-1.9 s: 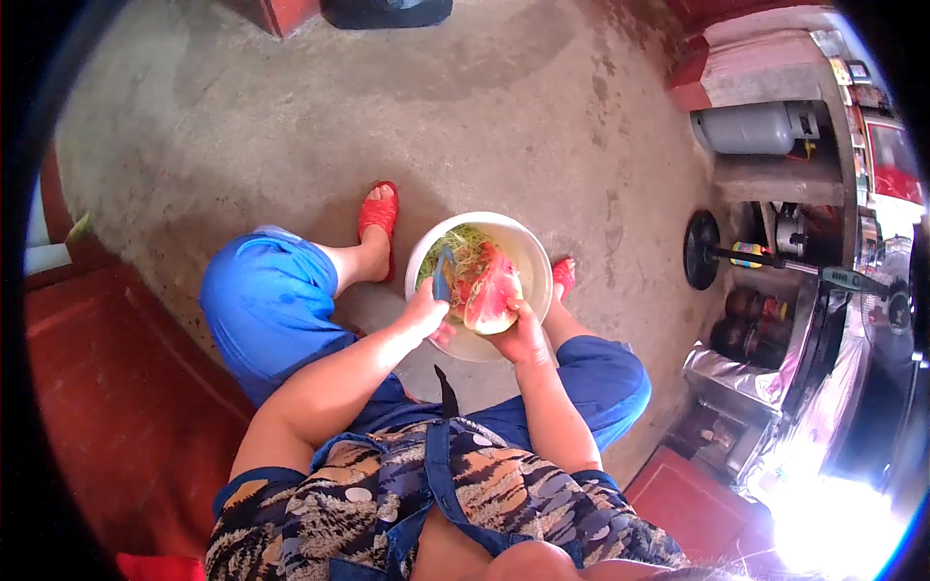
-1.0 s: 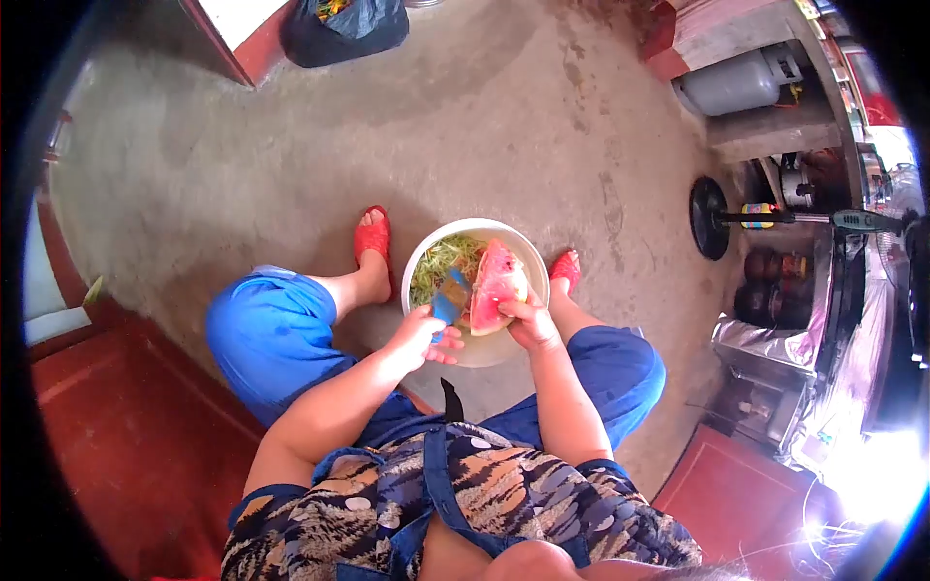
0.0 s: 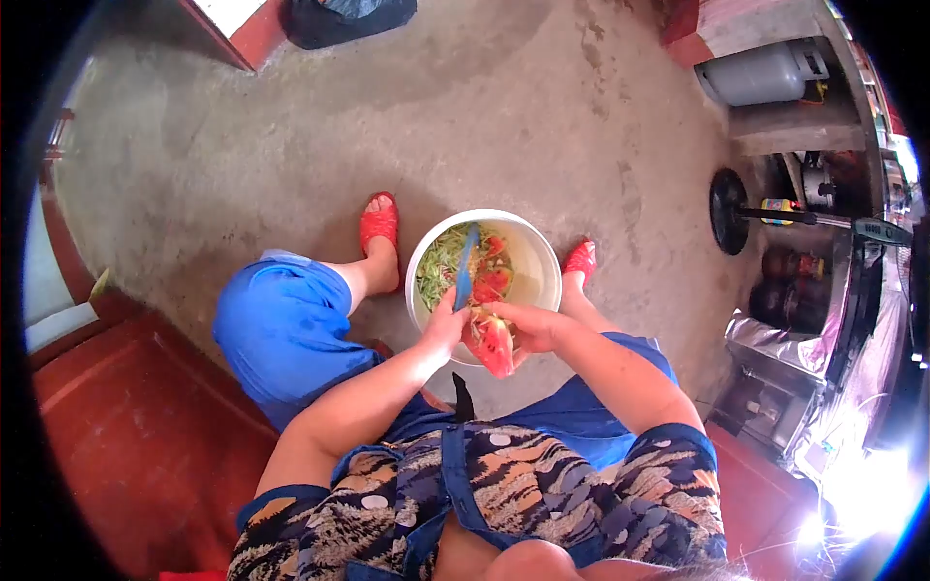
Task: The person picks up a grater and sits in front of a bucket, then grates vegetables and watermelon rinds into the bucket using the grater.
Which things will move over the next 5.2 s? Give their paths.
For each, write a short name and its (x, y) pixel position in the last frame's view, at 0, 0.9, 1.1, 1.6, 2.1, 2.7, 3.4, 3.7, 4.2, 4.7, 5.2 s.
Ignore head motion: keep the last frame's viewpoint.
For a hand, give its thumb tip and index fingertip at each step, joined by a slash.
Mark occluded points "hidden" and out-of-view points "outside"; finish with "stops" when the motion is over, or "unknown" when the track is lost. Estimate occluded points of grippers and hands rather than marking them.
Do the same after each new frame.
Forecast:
blue handheld grater: (466, 266) (465, 264) (456, 281) (472, 282) (463, 284) (465, 286) (460, 278) (462, 283) (463, 275) (475, 287) (460, 289)
watermelon wedge with rind: (490, 341) (483, 303) (481, 292) (502, 273) (493, 279) (478, 294) (462, 307) (481, 286) (463, 307) (489, 290) (496, 310)
left hand: (472, 308)/(469, 285) (455, 310)/(454, 304) (448, 322)/(447, 320) (454, 329)/(456, 321) (447, 326)/(450, 321) (450, 328)/(453, 323) (444, 322)/(447, 317) (445, 329)/(449, 322) (449, 321)/(452, 314) (451, 331)/(454, 326) (441, 332)/(445, 326)
right hand: (488, 302)/(478, 319) (492, 331)/(492, 280) (488, 316)/(488, 273) (501, 298)/(506, 256) (494, 307)/(494, 264) (488, 315)/(496, 268) (479, 324)/(480, 278) (489, 308)/(493, 266) (480, 322)/(483, 282) (492, 309)/(500, 274) (493, 303)/(487, 283)

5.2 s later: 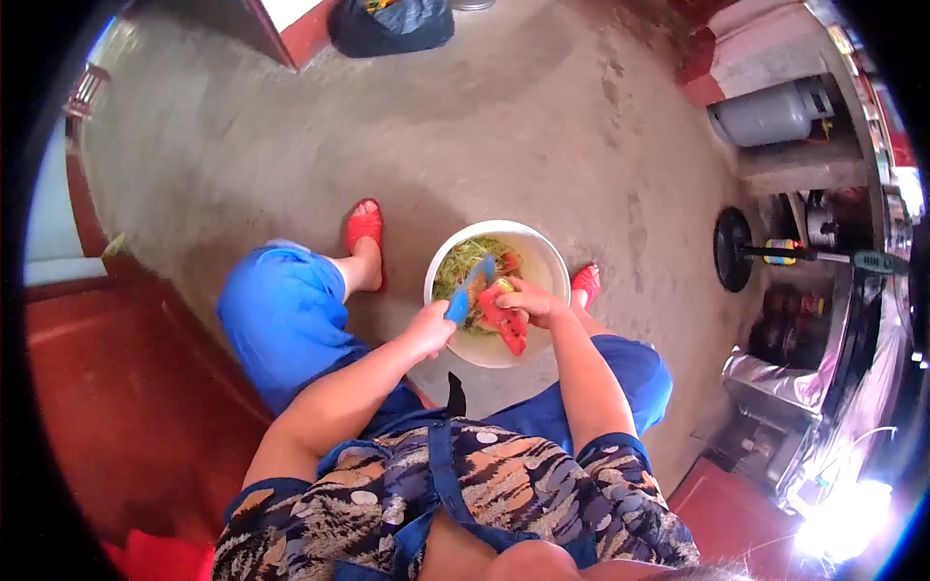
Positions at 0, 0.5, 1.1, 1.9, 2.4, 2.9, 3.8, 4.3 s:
blue handheld grater: (471, 288) (472, 281) (484, 285) (479, 272) (479, 284) (474, 277) (469, 278) (487, 278)
watermelon wedge with rind: (503, 312) (498, 309) (497, 302) (477, 307) (500, 300) (494, 322) (477, 302) (489, 306)
left hand: (449, 326)/(453, 321) (456, 320)/(458, 316) (461, 324)/(464, 316) (457, 313)/(458, 306) (460, 326)/(462, 315) (458, 320)/(465, 309) (453, 319)/(455, 311) (465, 314)/(466, 312)
right hand: (501, 304)/(496, 288) (496, 323)/(499, 282) (504, 325)/(514, 285) (487, 329)/(498, 286) (495, 313)/(509, 285) (493, 311)/(494, 297) (493, 318)/(492, 276) (498, 319)/(507, 282)

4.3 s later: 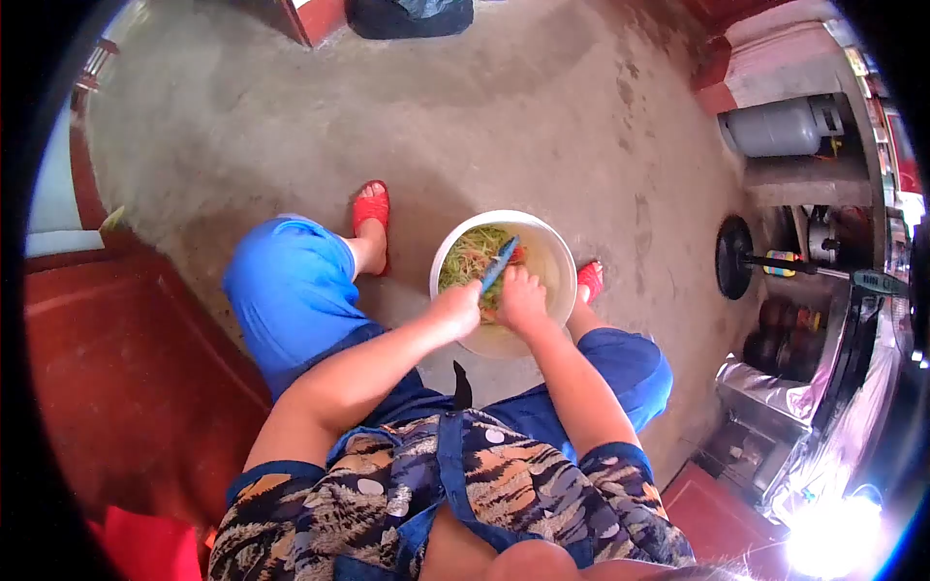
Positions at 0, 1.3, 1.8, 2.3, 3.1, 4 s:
blue handheld grater: (497, 266) (501, 285) (504, 287) (480, 258) (485, 258) (495, 261)
watermelon wedge with rind: (496, 295) (518, 290) (522, 289) (495, 301) (503, 292) (507, 286)
left hand: (473, 301)/(473, 299) (465, 315)/(466, 308) (468, 322)/(471, 314) (466, 307)/(464, 294) (481, 307)/(487, 297) (483, 310)/(488, 297)
right hand: (504, 308)/(515, 272) (505, 301)/(524, 271) (507, 296)/(533, 274) (503, 286)/(505, 276) (511, 294)/(514, 274) (526, 277)/(517, 266)

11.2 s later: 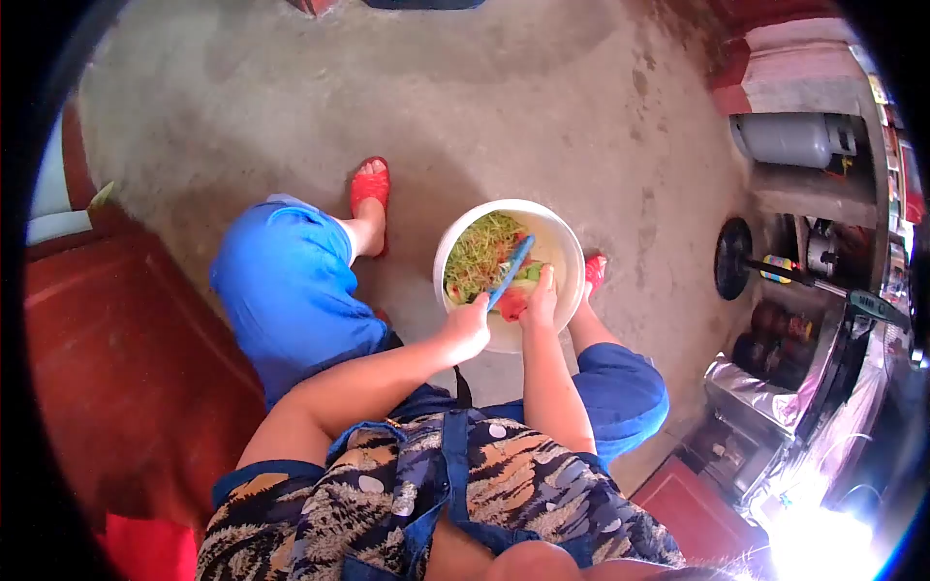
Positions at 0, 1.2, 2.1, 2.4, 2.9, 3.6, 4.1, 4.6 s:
blue handheld grater: (510, 272) (506, 269) (492, 266) (490, 256) (503, 268) (509, 266) (491, 256) (504, 254)
watermelon wedge with rind: (522, 288) (527, 268) (510, 270) (511, 287) (524, 284) (525, 272) (531, 275) (516, 290)
left hand: (482, 322)/(482, 295) (485, 312)/(492, 302) (483, 321)/(490, 310) (478, 306)/(486, 294) (490, 317)/(498, 304) (487, 316)/(491, 305) (485, 309)/(489, 291) (505, 290)/(504, 290)
right hand: (548, 265)/(535, 260) (526, 273)/(535, 250) (517, 272)/(520, 252) (513, 302)/(510, 276) (521, 300)/(522, 282) (526, 282)/(530, 275) (532, 282)/(538, 263) (510, 323)/(523, 295)

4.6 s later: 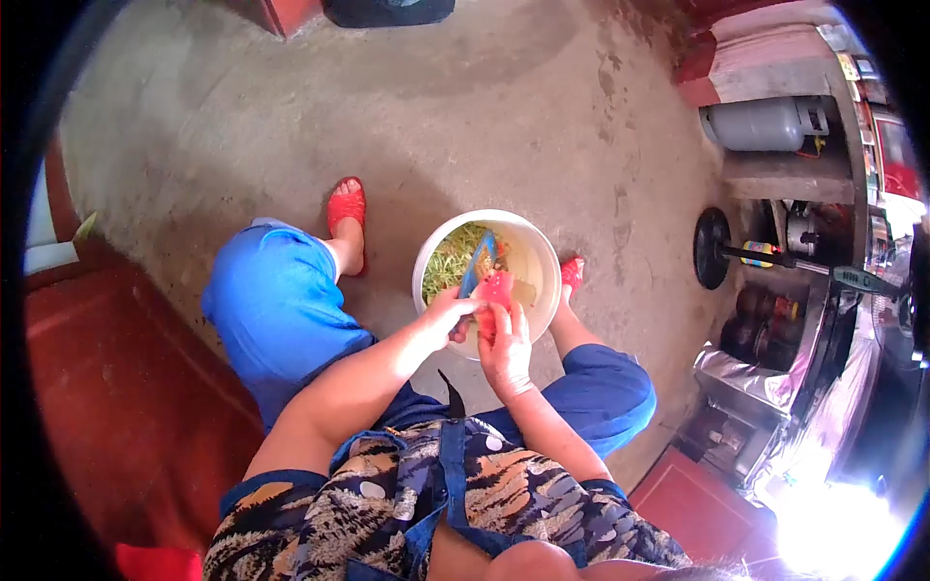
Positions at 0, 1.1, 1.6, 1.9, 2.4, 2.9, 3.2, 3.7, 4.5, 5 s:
blue handheld grater: (478, 264) (478, 266) (480, 270) (471, 269) (467, 270) (458, 267) stops
watermelon wedge with rind: (493, 298) (500, 293) (490, 296) (486, 295) (481, 297) (475, 289) (470, 287) (481, 287) (477, 283) (475, 280)
left hand: (482, 299)/(481, 299) (478, 314)/(480, 306) (466, 320)/(469, 302) (464, 316)/(467, 303) stops
right hand: (489, 330)/(499, 302) (493, 285)/(503, 270) (499, 272)/(501, 268) (491, 277)/(486, 271) (481, 289)/(479, 279) (471, 282)/(469, 272) (468, 280)/(466, 270) (474, 282)/(474, 268) (480, 273)/(492, 275) (460, 292)/(464, 285)

